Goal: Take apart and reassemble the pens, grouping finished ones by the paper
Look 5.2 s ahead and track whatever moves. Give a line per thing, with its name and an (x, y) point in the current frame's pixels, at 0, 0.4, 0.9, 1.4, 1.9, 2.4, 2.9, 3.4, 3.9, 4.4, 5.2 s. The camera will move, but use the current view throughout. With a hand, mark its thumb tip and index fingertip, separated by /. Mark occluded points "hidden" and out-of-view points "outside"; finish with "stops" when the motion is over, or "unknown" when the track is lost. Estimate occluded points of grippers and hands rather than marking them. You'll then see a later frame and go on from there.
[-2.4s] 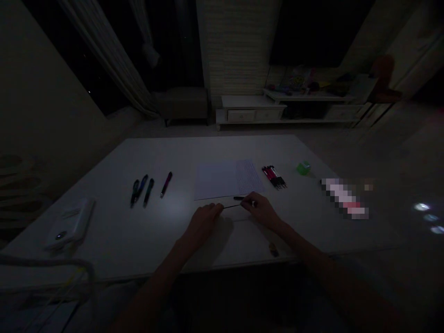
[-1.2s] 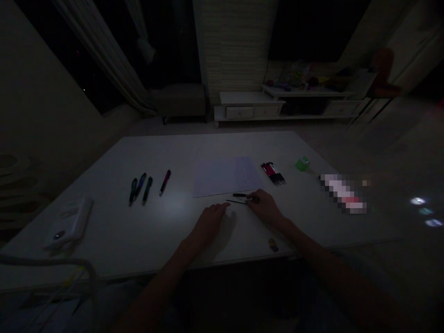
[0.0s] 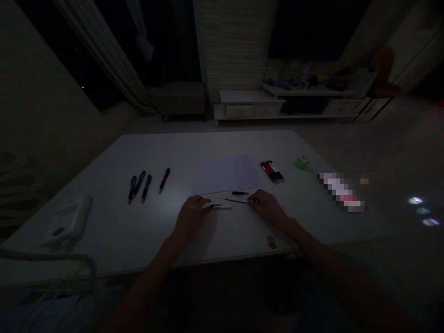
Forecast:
black and white pen: (221, 207) (223, 208) (220, 205) (220, 205) (215, 196) (214, 201) (224, 207) (227, 210) (219, 204) (219, 205) (227, 207)
thin ink refill: (237, 201) (230, 200) (230, 200) (230, 200) (233, 200) (233, 198) (233, 207) (229, 204) stops
left hand: (208, 208)/(210, 203) (220, 210)/(223, 207) (219, 206)/(222, 204) (224, 206)/(226, 204) (217, 197)/(218, 194) (215, 201)/(220, 199) (220, 213)/(229, 208) (229, 215)/(232, 212) (220, 206)/(222, 209) (219, 206)/(221, 208) (226, 212)/(228, 209)
right hand: (251, 203)/(248, 202) (232, 208)/(231, 207) (234, 203)/(230, 202) (234, 204)/(228, 203) (241, 203)/(241, 202) (245, 199)/(243, 200) (239, 208)/(238, 209) (235, 210)/(235, 210) (240, 199)/(240, 197) (239, 199)/(236, 197) (232, 209)/(229, 208)

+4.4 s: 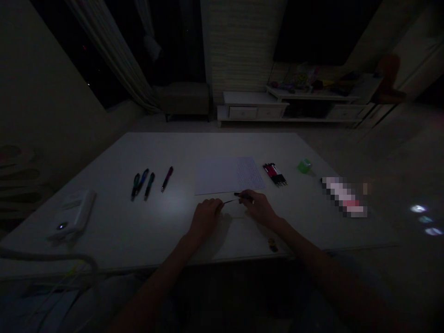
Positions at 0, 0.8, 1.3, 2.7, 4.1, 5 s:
black and white pen: (221, 205) (229, 208) (223, 204) (227, 207) (231, 205) (231, 206)
black pen grip section: (239, 194) (239, 194) (241, 193) (237, 205) hidden hidden
left hand: (222, 206)/(223, 209) (228, 212)/(230, 210) (223, 206)/(224, 208) (227, 210)/(227, 207) stops
right hand: (241, 200)/(238, 198) (234, 210)/(231, 209) (247, 195)/(247, 194) (239, 207)/(237, 206) (238, 201)/(243, 214) (238, 203)/(240, 216)

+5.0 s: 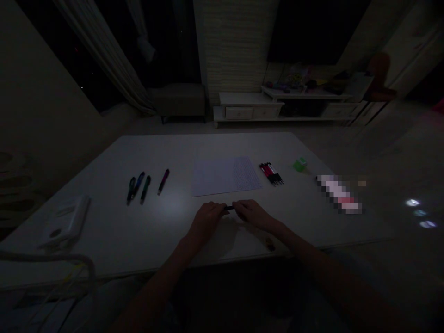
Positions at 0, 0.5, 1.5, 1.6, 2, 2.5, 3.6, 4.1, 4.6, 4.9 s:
black and white pen: (228, 207) (250, 186) (277, 179) (277, 179) (259, 185) (263, 197) (264, 182) (285, 168) (279, 173) (277, 174)
left hand: (227, 213)/(227, 210) (224, 205)/(221, 189) (228, 219)/(230, 208) (228, 219)/(230, 208) (228, 219)/(231, 208) (228, 219)/(231, 208) (227, 218)/(230, 207) (219, 209)/(221, 199) (219, 209)/(222, 200) (213, 204)/(215, 195)
right hand: (235, 204)/(237, 217) (247, 193)/(246, 194) (291, 166)/(286, 182) (289, 166)/(285, 180) (252, 182)/(248, 189) (250, 197)/(249, 201) (258, 191)/(258, 179) (280, 173)/(283, 165) (282, 175)/(281, 171) (283, 175)/(282, 172)

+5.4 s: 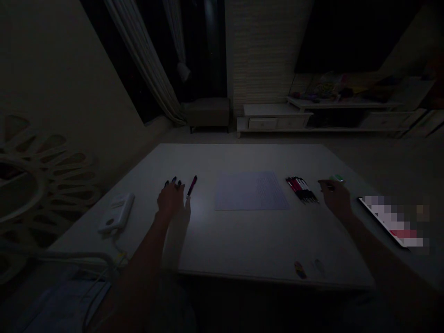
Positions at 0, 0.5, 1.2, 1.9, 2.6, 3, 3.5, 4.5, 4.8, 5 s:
green and black pen: (179, 184) (180, 186) (252, 215) (259, 216) (253, 215) (252, 216) (252, 216) (235, 213) (242, 217) (245, 219)
thin ink refill: hidden hidden hidden hidden hidden hidden hidden (247, 211) (251, 216) (254, 218)
left hand: (183, 187)/(177, 190) (184, 190)/(182, 197) (247, 212)/(246, 200) (253, 219)/(254, 224) (249, 219)/(250, 219) (248, 220)/(250, 220) (249, 219)/(250, 218) (239, 214)/(240, 217) (244, 218)/(244, 221) (245, 220)/(246, 223)
right hand: (322, 183)/(319, 182) (314, 183)/(311, 181) (259, 221)/(264, 230) unknown

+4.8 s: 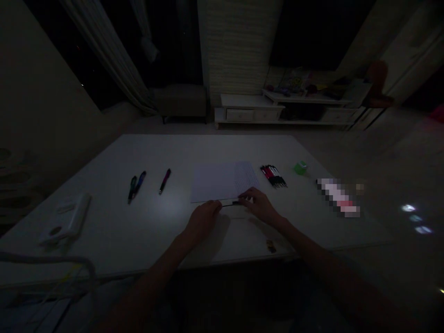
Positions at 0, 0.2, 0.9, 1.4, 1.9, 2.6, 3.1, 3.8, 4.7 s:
green and black pen: (219, 207) (221, 209) (222, 213) (226, 213) (229, 213) (222, 214) (222, 214) (219, 208) (223, 210)
thin ink refill: (228, 205) (231, 207) (231, 212) (245, 211) (237, 208) stops
left hand: (220, 208)/(221, 211) (222, 210)/(223, 212) (223, 214)/(223, 217) (219, 212)/(220, 215) (229, 220)/(237, 213) (178, 202)/(179, 203) (184, 207)/(186, 205) (221, 209)/(221, 207) (225, 211)/(228, 210)
right hand: (240, 201)/(239, 199) (238, 207)/(238, 206) (240, 211)/(239, 211) (256, 210)/(255, 210) (249, 205)/(249, 206) (289, 197)/(287, 196) (275, 198)/(274, 198) (248, 209)/(248, 209) (244, 206)/(242, 207)

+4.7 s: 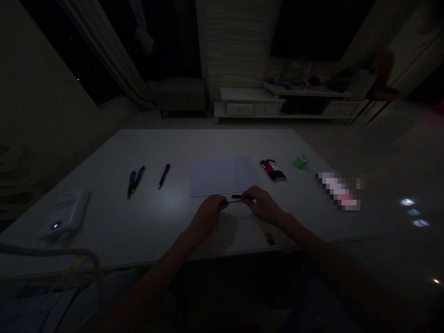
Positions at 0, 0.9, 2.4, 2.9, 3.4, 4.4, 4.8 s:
green and black pen: (223, 204) (213, 202) (219, 203) (220, 203) (222, 202) (219, 201) (224, 203)
thin ink refill: (234, 202) (224, 196) (229, 199) (229, 200) (230, 199) (225, 198) hidden
left hand: (224, 205)/(227, 204) (217, 201)/(218, 203) (222, 204)/(224, 203) (224, 204)/(226, 203) (225, 204)/(226, 204) (221, 203)/(221, 203) (226, 208)/(226, 202)
right hand: (243, 200)/(242, 202) (239, 204)/(238, 203) (239, 199)/(236, 198) (238, 200)/(235, 200) (240, 202)/(238, 196) (240, 199)/(239, 198) (234, 204)/(233, 203)

